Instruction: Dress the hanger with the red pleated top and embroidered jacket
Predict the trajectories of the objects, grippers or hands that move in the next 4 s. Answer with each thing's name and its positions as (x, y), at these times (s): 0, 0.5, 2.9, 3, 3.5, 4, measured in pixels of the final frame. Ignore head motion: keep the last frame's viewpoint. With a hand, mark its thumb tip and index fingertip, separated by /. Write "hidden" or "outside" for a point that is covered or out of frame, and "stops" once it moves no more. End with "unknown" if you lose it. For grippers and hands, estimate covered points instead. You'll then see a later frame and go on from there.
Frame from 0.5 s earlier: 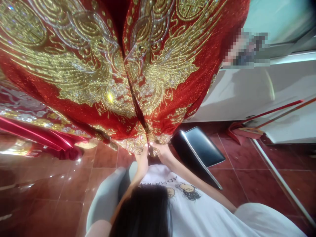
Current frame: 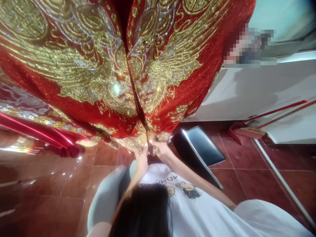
red jacket with gold phoenix embroidery: (135, 89) (136, 87) (128, 96) (128, 96) (127, 88) (134, 93)
right hand: (149, 141)/(151, 140) (152, 146)/(155, 149) unknown

